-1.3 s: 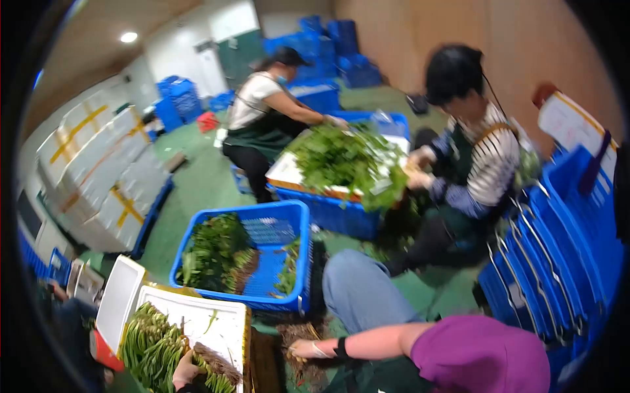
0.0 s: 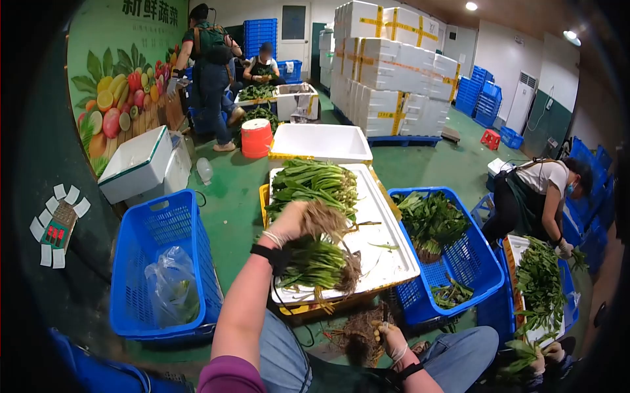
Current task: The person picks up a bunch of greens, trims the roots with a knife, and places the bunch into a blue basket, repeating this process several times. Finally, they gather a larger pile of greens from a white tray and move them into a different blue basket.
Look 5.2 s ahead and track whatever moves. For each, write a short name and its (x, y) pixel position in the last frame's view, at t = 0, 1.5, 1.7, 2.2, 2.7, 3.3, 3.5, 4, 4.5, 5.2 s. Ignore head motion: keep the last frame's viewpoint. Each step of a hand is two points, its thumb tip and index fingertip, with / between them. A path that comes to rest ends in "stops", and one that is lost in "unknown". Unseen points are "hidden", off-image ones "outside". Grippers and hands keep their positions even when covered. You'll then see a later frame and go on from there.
bunch of long-leaf greens: (310, 221) (398, 284) (399, 287) (403, 285) (396, 288) (392, 289) (390, 287) (386, 297) (384, 312) (400, 298)
small knife: (385, 314) (419, 261) (423, 257) (425, 258) (427, 260) (426, 261) (424, 256) (418, 261) (416, 257) (439, 249)
left hand: (318, 212)/(327, 208) (410, 268)/(413, 255) (407, 271)/(410, 260) (414, 261)/(419, 259) (409, 268)/(411, 259) (403, 269)/(405, 263) (405, 268)/(404, 252) (400, 275)/(402, 259) (407, 295)/(407, 286) (416, 284)/(420, 262)
right hand: (380, 327)/(372, 324) (417, 252)/(409, 252) (408, 252)/(408, 241) (416, 250)/(409, 242) (410, 257)/(405, 251) (408, 258)/(406, 256) (408, 255)/(406, 252) (405, 262)/(404, 255) (406, 265)/(401, 260) (424, 255)/(419, 252)

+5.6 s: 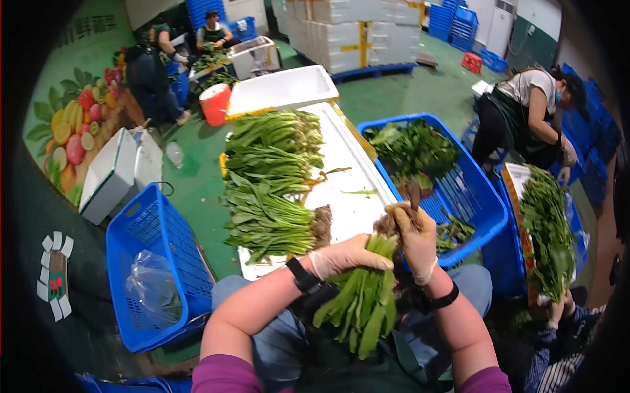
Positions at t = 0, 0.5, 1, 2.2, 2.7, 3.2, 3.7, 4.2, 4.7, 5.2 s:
bunch of long-leaf greens: (369, 277) (368, 270) (356, 253) (353, 254) (357, 241) (359, 244) (358, 258) (350, 274) (341, 283) (356, 295)
small knife: (414, 201) (464, 166) (415, 185) (382, 240) (374, 239) (379, 237) (375, 258) (375, 272) hidden hidden
left hand: (390, 266)/(398, 254) (385, 257)/(389, 252) (374, 234)/(378, 229) (371, 239)/(367, 222) (363, 242)/(359, 228) (364, 244)/(361, 230) (367, 263)/(362, 243) (364, 273)/(358, 254) (360, 271)/(360, 258) (371, 282)/(379, 268)
right hand: (396, 211)/(388, 210) (461, 179)/(422, 163) (401, 201)/(396, 183) (388, 254)/(388, 231) (377, 245)/(378, 240) (384, 246)/(382, 239) (381, 263)/(379, 255) (380, 273)/(373, 263) (384, 273)/(383, 260) (388, 269)/(391, 250)

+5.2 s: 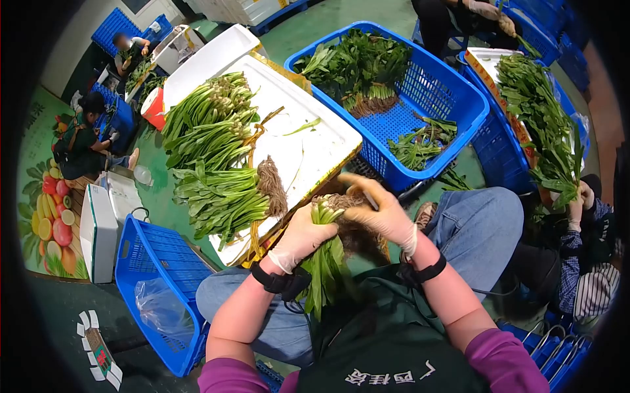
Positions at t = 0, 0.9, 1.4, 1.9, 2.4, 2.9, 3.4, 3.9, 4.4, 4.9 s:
bunch of long-leaf greens: (323, 248) (332, 248) (333, 253) (329, 261) (330, 267) (337, 266) (330, 248) (313, 253) (104, 145) (207, 113)
small knife: hidden (335, 203) (345, 197) (332, 204) (352, 208) (357, 200) (336, 197) (364, 183) (342, 183) (339, 176)
left hand: (337, 227)/(342, 207) (338, 216)/(341, 197) (336, 217)/(337, 205) (323, 219)/(337, 205) (335, 233)/(353, 219) (345, 234)/(357, 218) (336, 221)/(336, 198) (309, 221)/(313, 204) (139, 110)/(128, 96) (234, 117)/(200, 97)
right hand: (348, 207)/(345, 182) (342, 211)/(337, 184) (354, 200)/(345, 182) (340, 209)/(330, 185) (353, 213)/(338, 199) (354, 199)/(347, 185) (344, 204)/(336, 189) (374, 190)/(368, 179) (355, 191)/(351, 177) (349, 181)/(342, 175)

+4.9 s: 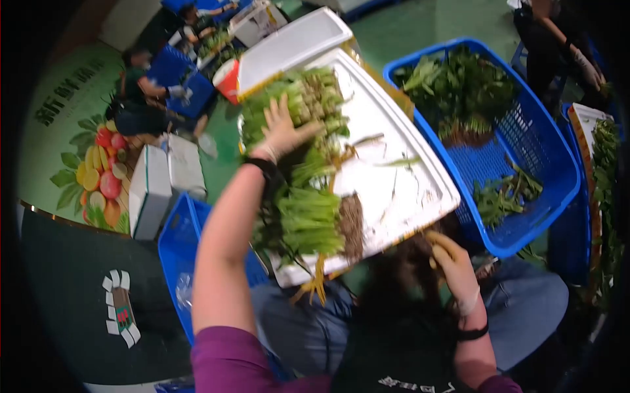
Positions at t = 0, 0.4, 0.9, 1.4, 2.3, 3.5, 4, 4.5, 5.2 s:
bunch of long-leaf greens: (287, 116) (281, 140) (281, 140) (281, 140) (281, 140) hidden hidden hidden hidden
bunch of long-leaf greens: (310, 216) (310, 216) (302, 209) (301, 209) (283, 231) hidden hidden hidden hidden
small knife: (425, 238) (435, 243) (420, 258) (417, 255) (347, 223) hidden hidden hidden hidden
left hand: (320, 130)/(281, 96) (281, 209)/(281, 182) (334, 237)/(331, 193) (328, 241)/(331, 208) (299, 239)/(302, 213) unknown
right hand: (434, 249)/(428, 236) (442, 254)/(432, 243) (427, 269)/(417, 260) (424, 266)/(413, 258) (327, 243)/(328, 229) unknown

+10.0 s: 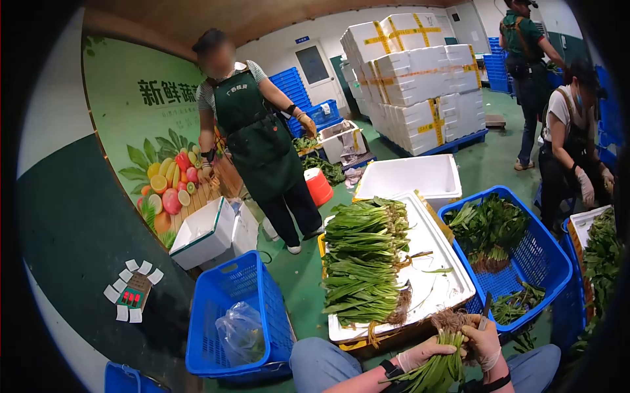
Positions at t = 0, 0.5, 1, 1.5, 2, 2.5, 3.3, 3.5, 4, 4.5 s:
bunch of long-leaf greens: (443, 359) (448, 354) (448, 356) (443, 361) (463, 348) (493, 327) hidden hidden hidden hidden
small knife: (484, 314) (475, 327) (475, 328) (487, 321) (501, 313) (561, 290) hidden hidden hidden hidden
left hand: (454, 347)/(464, 340) (460, 351)/(467, 339) (459, 352)/(466, 348) (462, 351)/(469, 338) (479, 346)/(481, 335) (511, 318)/(515, 314) unknown
right hand: (464, 328)/(463, 322) (458, 333)/(459, 328) (460, 333)/(458, 329) (459, 331)/(459, 324) (485, 323)/(481, 316) (548, 299)/(536, 294) unknown

